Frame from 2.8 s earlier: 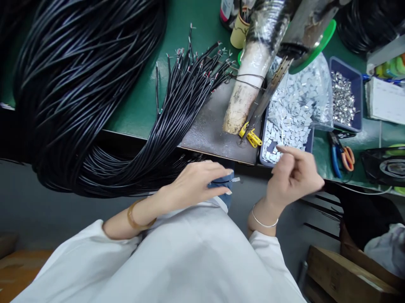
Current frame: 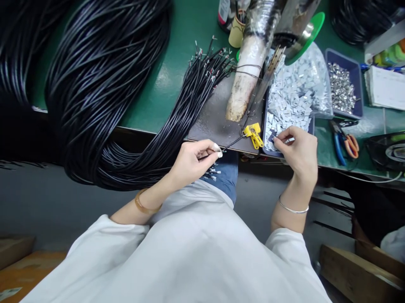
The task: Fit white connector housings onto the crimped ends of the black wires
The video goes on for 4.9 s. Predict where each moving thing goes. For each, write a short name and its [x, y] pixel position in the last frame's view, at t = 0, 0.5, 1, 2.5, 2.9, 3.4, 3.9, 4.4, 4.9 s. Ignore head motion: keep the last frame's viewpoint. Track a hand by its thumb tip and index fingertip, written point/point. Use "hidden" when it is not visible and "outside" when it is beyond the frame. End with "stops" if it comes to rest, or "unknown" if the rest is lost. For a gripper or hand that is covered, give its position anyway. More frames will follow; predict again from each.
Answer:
black wire: [204, 156] [232, 152] [227, 146] [221, 150] [224, 152] [216, 142] [224, 138] [221, 141] [228, 145]
white connector housing: [273, 138] [278, 138] [243, 139] [245, 139] [241, 139] [262, 134] [261, 135] [257, 137] [249, 141]
left hand: [221, 155]/[219, 158] [252, 152]/[243, 158] [250, 146]/[235, 158] [240, 151]/[239, 153] [237, 150]/[239, 153] [232, 136]/[230, 142] [239, 138]/[234, 138] [235, 140]/[227, 140] [248, 147]/[238, 148]
right hand: [275, 140]/[278, 142] [284, 133]/[284, 138] [246, 144]/[244, 144] [247, 148]/[247, 142] [244, 150]/[241, 147] [262, 145]/[261, 146] [267, 143]/[264, 143] [260, 144]/[259, 144] [250, 150]/[250, 151]

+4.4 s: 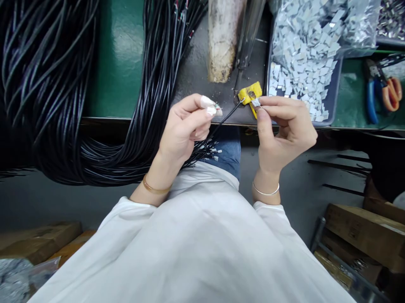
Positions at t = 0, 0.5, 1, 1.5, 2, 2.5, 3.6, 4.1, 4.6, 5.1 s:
black wire: [204, 115] [216, 120] [210, 113] [213, 105] [211, 101] [212, 102] [229, 163] hidden hidden hidden
white connector housing: [256, 103] [243, 109] [240, 104] [242, 95] [240, 88] [240, 91] [247, 161] hidden hidden hidden
black wire: hidden hidden hidden hidden hidden hidden hidden [239, 145] [210, 115] [216, 120]
white connector housing: hidden hidden hidden hidden hidden hidden hidden hidden [266, 115] [235, 110]
left hand: [223, 111]/[213, 113] [243, 119]/[230, 123] [232, 111]/[229, 118] [238, 101]/[233, 105] [232, 95]/[233, 101] [231, 101]/[234, 104] [230, 146]/[244, 141] [249, 147]/[261, 139] [227, 118]/[226, 113] [245, 116]/[230, 132]
right hand: [261, 112]/[259, 112] [247, 122]/[246, 124] [247, 121]/[248, 119] [243, 114]/[243, 116] [240, 110]/[238, 109] [239, 108]/[240, 105] [353, 113]/[394, 93] [283, 88]/[286, 94] [269, 112]/[273, 120] [241, 118]/[238, 116]

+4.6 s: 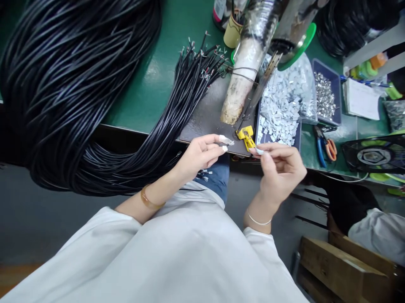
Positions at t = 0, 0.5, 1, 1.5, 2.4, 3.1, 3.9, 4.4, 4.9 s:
bundle of black wires with stripped ends: [180, 111] [180, 111] [180, 111] [180, 111] [180, 111] [180, 111] [180, 111] [180, 111] [176, 123]
black wire: [218, 144] [224, 149] [225, 152] [219, 141] [221, 134] [219, 138] [219, 140] hidden hidden
white connector housing: [259, 151] [237, 144] [244, 139] [241, 140] [243, 131] [240, 137] [238, 139] hidden hidden
left hand: [232, 148]/[229, 144] [246, 150]/[231, 159] [242, 159]/[240, 155] [236, 144]/[234, 145] [236, 134]/[236, 138] [234, 138]/[233, 141] [231, 140]/[234, 144] [214, 133]/[211, 117] [170, 141]/[164, 115]
right hand: [261, 150]/[264, 156] [240, 150]/[239, 149] [247, 148]/[246, 148] [246, 149]/[247, 148] [240, 144]/[240, 143] [283, 147]/[288, 142] [236, 146]/[238, 146] [305, 149]/[312, 143] [266, 132]/[268, 135]

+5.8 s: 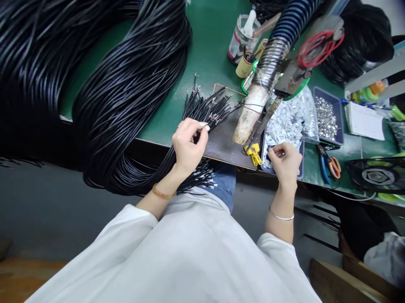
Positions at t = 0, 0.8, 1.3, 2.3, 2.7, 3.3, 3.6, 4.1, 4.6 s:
black wire: [199, 133] [232, 161] [235, 163] [231, 157] [231, 154] stops
left hand: [204, 129]/[207, 129] [253, 163]/[243, 167] [254, 166]/[245, 166] [250, 160]/[243, 163] [248, 156]/[243, 159] [244, 152]/[245, 155] [243, 155]/[244, 157] [244, 156]/[243, 158] [246, 153]/[242, 157]
right hand: [272, 150]/[274, 153] [252, 160]/[250, 160] [250, 162]/[248, 162] [261, 165]/[255, 163] [252, 162]/[252, 163] [247, 160]/[248, 162] [248, 161]/[249, 161] [249, 161]/[250, 161] [249, 157]/[248, 157]

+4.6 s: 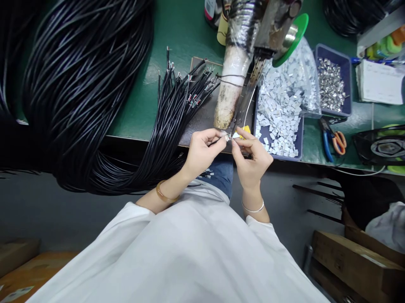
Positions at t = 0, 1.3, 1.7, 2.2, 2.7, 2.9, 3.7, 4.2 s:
white connector housing: [235, 136] [230, 145] [234, 141] [235, 141] hidden hidden hidden hidden
black wire: hidden hidden hidden hidden hidden hidden [207, 150] [217, 151]
white connector housing: hidden hidden hidden hidden hidden hidden [267, 143] [237, 141]
left hand: [230, 139]/[228, 144] [228, 148]/[222, 152] [230, 145]/[229, 148] [228, 144]/[230, 147] [212, 142]/[213, 138] [190, 117]/[185, 106] [227, 156]/[222, 154] [237, 154]/[229, 155]
right hand: [235, 144]/[233, 143] [248, 153]/[249, 153] [241, 149]/[242, 147] [236, 149]/[236, 151] [293, 143]/[295, 142] [270, 142]/[273, 145] [270, 143]/[273, 149] [242, 147]/[239, 146]

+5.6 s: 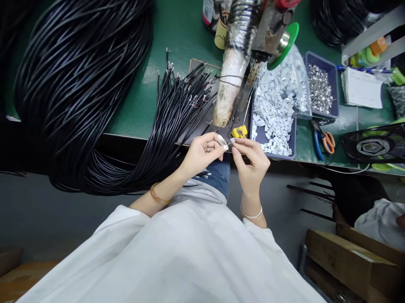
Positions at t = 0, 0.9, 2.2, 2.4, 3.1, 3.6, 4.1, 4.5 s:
black wire: [211, 146] [213, 147] [214, 138] [214, 137] [213, 138] [213, 139] [214, 138] [215, 150]
white connector housing: [233, 141] [230, 141] [233, 136] [234, 133] [232, 136] [232, 138] [234, 135] [235, 150]
left hand: [232, 149]/[224, 145] [230, 150]/[224, 149] [231, 140]/[227, 142] [228, 137]/[229, 139] [228, 141]/[228, 142] [229, 142]/[227, 145] [228, 140]/[228, 143] [229, 152]/[229, 156]
right hand: [235, 149]/[231, 144] [231, 151]/[229, 148] [235, 146]/[234, 145] [234, 143]/[234, 142] [236, 144]/[237, 144] [239, 146]/[240, 144] [234, 142]/[234, 144] [259, 145]/[261, 144]

